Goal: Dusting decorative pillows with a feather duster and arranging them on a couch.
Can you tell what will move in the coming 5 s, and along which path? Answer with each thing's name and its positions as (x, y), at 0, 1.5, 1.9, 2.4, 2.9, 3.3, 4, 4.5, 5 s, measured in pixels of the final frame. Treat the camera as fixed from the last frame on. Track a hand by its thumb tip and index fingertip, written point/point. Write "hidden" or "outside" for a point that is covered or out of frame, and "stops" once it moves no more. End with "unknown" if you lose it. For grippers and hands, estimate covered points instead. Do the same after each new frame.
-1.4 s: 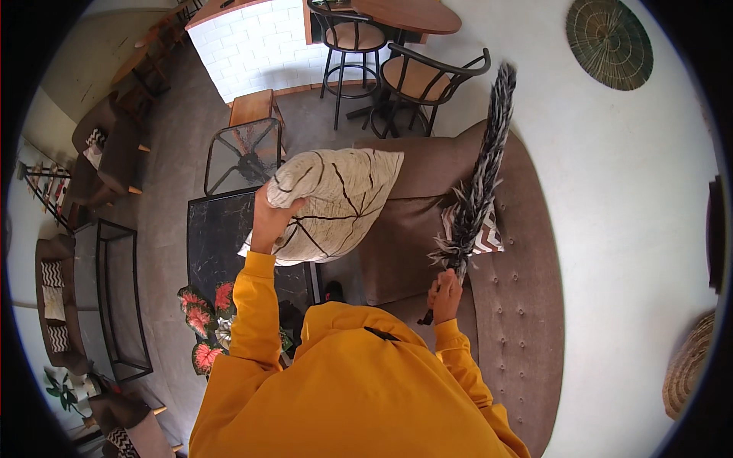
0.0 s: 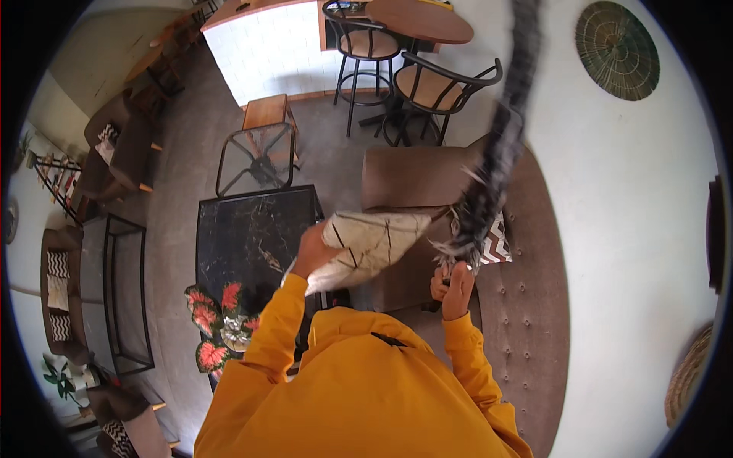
black and grey feather duster: (495, 166) (394, 202) (409, 201) (440, 225) (435, 287) (437, 336) (430, 389) (412, 409) (445, 369)
cream pillow with black geometric lines: (364, 246) (350, 204) (337, 211) (357, 187) (376, 212) (370, 256) (373, 326) (391, 337) (383, 340)
left hand: (348, 247)/(342, 221) (313, 189)/(308, 184) (311, 185)/(309, 179) (317, 168)/(325, 164) (339, 196)/(343, 192) (352, 248)/(347, 225) (359, 323)/(342, 297) (383, 334)/(362, 309) (358, 344)/(344, 322)
right hand: (454, 262)/(441, 284) (421, 291)/(423, 300) (428, 293)/(426, 305) (412, 311)/(402, 323) (421, 358)/(417, 366) (429, 388)/(430, 396) (407, 430)/(404, 432) (398, 449)/(392, 452) (424, 407)/(417, 412)

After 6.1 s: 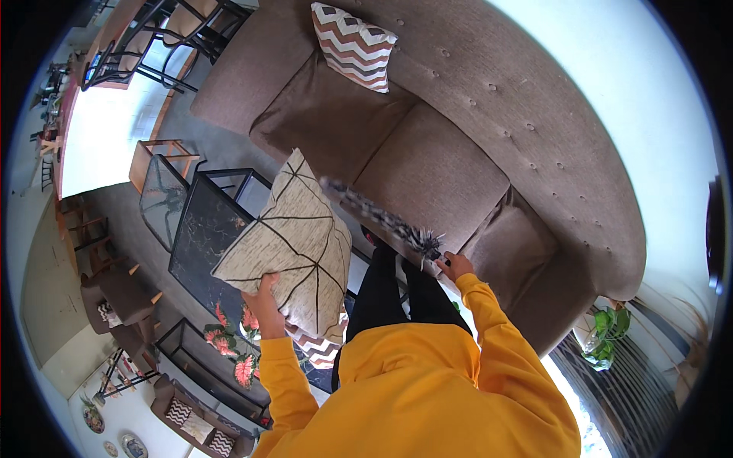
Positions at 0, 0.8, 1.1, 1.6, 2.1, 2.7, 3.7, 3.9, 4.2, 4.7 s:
black and grey feather duster: (389, 223) (433, 181) (460, 191) (459, 177) (428, 201) (386, 185) (350, 163) (330, 183) (331, 157) (340, 149)
cream pillow with black geometric lines: (293, 246) (318, 275) (363, 294) (367, 316) (361, 317) (354, 306) (342, 284) (350, 287) (358, 283) (365, 286)
left hand: (273, 278)/(248, 270) (306, 298)/(271, 291) (343, 322)/(313, 316) (350, 352)/(314, 347) (346, 349)/(317, 348) (336, 333)/(312, 332) (330, 314)/(308, 304) (339, 318)/(317, 301) (350, 317)/(332, 301) (355, 320)/(335, 299)
right hand: (436, 261)/(446, 257) (477, 226)/(482, 222) (483, 246)/(485, 238) (477, 233)/(478, 227) (471, 248)/(472, 239) (431, 225)/(430, 216) (393, 201)/(394, 194) (394, 196)/(391, 188) (376, 192)/(374, 185) (381, 180)/(384, 174)

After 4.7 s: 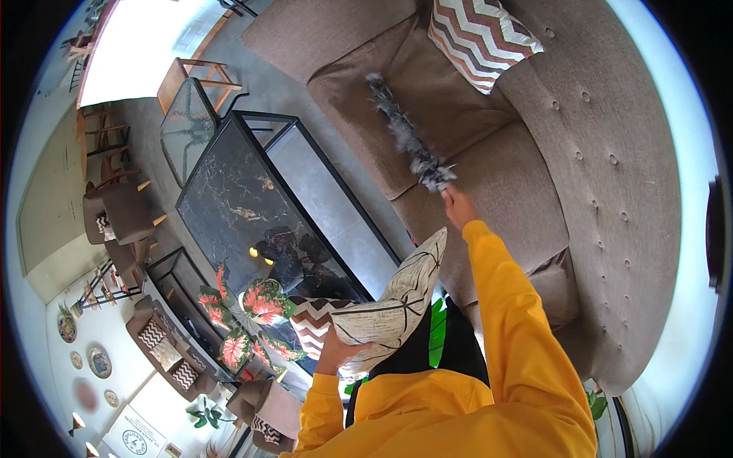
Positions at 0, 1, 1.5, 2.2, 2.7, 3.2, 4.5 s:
black and grey feather duster: (411, 140) (457, 134) (454, 151) (401, 170) (408, 155) (441, 133) (506, 213)
cream pillow with black geometric lines: (395, 311) (407, 319) (410, 316) (412, 320) (411, 325) (413, 324) (429, 327)
left hand: (374, 346)/(358, 315) (374, 358)/(366, 319) (377, 357)/(367, 318) (378, 362)/(368, 320) (382, 364)/(371, 321) (384, 362)/(377, 333) (416, 356)/(405, 334)
right hand: (445, 192)/(449, 184) (455, 199)/(458, 190) (457, 219)/(461, 208) (443, 235)/(442, 224) (444, 216)/(446, 204) (449, 199)/(452, 186) (512, 279)/(513, 279)

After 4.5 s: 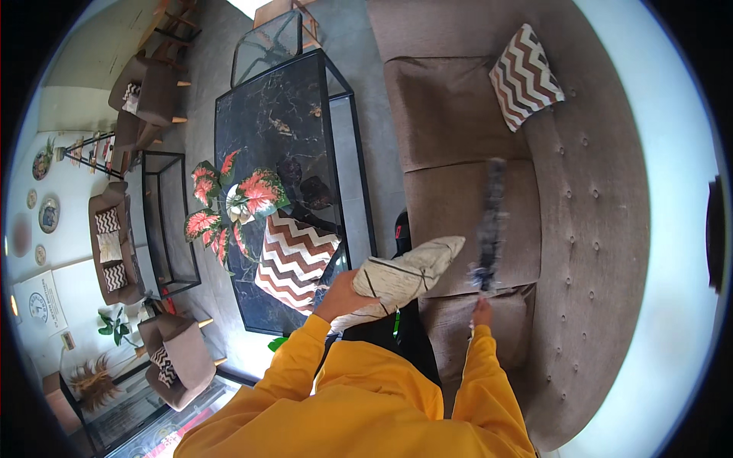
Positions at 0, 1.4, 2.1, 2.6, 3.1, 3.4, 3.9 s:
black and grey feather duster: (490, 235) (421, 325) (456, 297) (469, 291) (462, 282) (459, 295) (447, 287)
cream pillow with black geometric lines: (399, 281) (454, 244) (557, 208) (554, 215) stops
left hand: (378, 301)/(375, 276) (477, 224)/(467, 208) (548, 247)/(564, 211) (447, 304)/(448, 300) (337, 272)/(328, 249) (327, 256)/(328, 223) (329, 258)/(334, 244)
right hand: (476, 296)/(476, 299) (430, 355)/(431, 354) (450, 350)/(443, 356) (462, 347)/(455, 360) (465, 343)/(462, 357) (463, 358)/(462, 371) (453, 353)/(455, 362)

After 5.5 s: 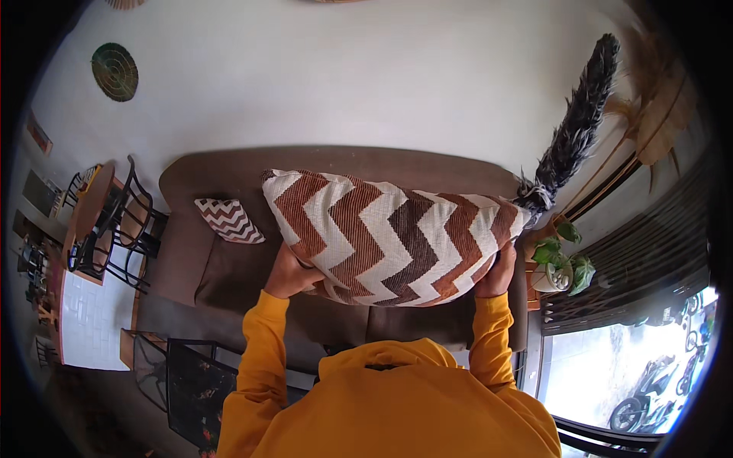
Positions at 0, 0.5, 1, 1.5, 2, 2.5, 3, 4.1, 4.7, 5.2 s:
black and grey feather duster: (569, 143) (614, 123) (617, 147) (391, 33) (611, 96) (462, 27) (644, 187) (650, 140) (647, 125) (433, 39)
brown and white chevron pillow: (389, 238) (328, 126) outside outside outside outside outside outside outside outside
left hand: (328, 272)/(322, 232) (289, 164)/(279, 145) (295, 6)/outside outside outside outside outside (220, 8)/outside outside outside
right hand: (511, 239)/(498, 221) (542, 219)/(511, 217) (439, 233)/(416, 244) (403, 215)/(397, 231) (401, 211)/(396, 226) (435, 207)/(423, 215) (498, 199)/(475, 208) (528, 202)/(504, 209) (474, 197)/(454, 212) (419, 201)/(409, 220)

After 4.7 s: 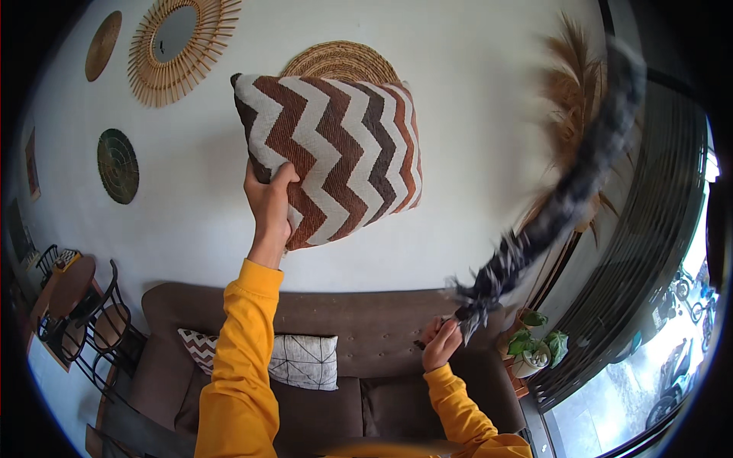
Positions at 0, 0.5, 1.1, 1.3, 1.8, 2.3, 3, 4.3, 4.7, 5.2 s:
black and grey feather duster: (561, 212) (399, 203) (385, 209) (433, 209) (398, 185) (517, 190) (527, 207) (427, 207) (478, 190) (522, 211)
brown and white chevron pillow: (334, 155) (325, 159) (346, 147) (354, 146) (364, 154) (348, 198) (337, 202) (359, 138) (369, 129) (379, 166)
left hand: (290, 168)/(279, 152) (300, 172)/(284, 151) (317, 161)/(301, 144) (324, 156)/(309, 141) (330, 156)/(319, 137) (320, 164)/(337, 128) (294, 159)/(316, 120) (326, 203)/(333, 189) (348, 194)/(354, 181) (358, 242)/(360, 231)
right hand: (445, 319)/(431, 334) (404, 332)/(396, 349) (380, 346)/(376, 361) (379, 351)/(375, 364) (396, 342)/(393, 350) (467, 315)/(460, 330) (487, 320)/(476, 332) (408, 318)/(394, 335) (412, 317)/(400, 332) (433, 286)/(425, 284)

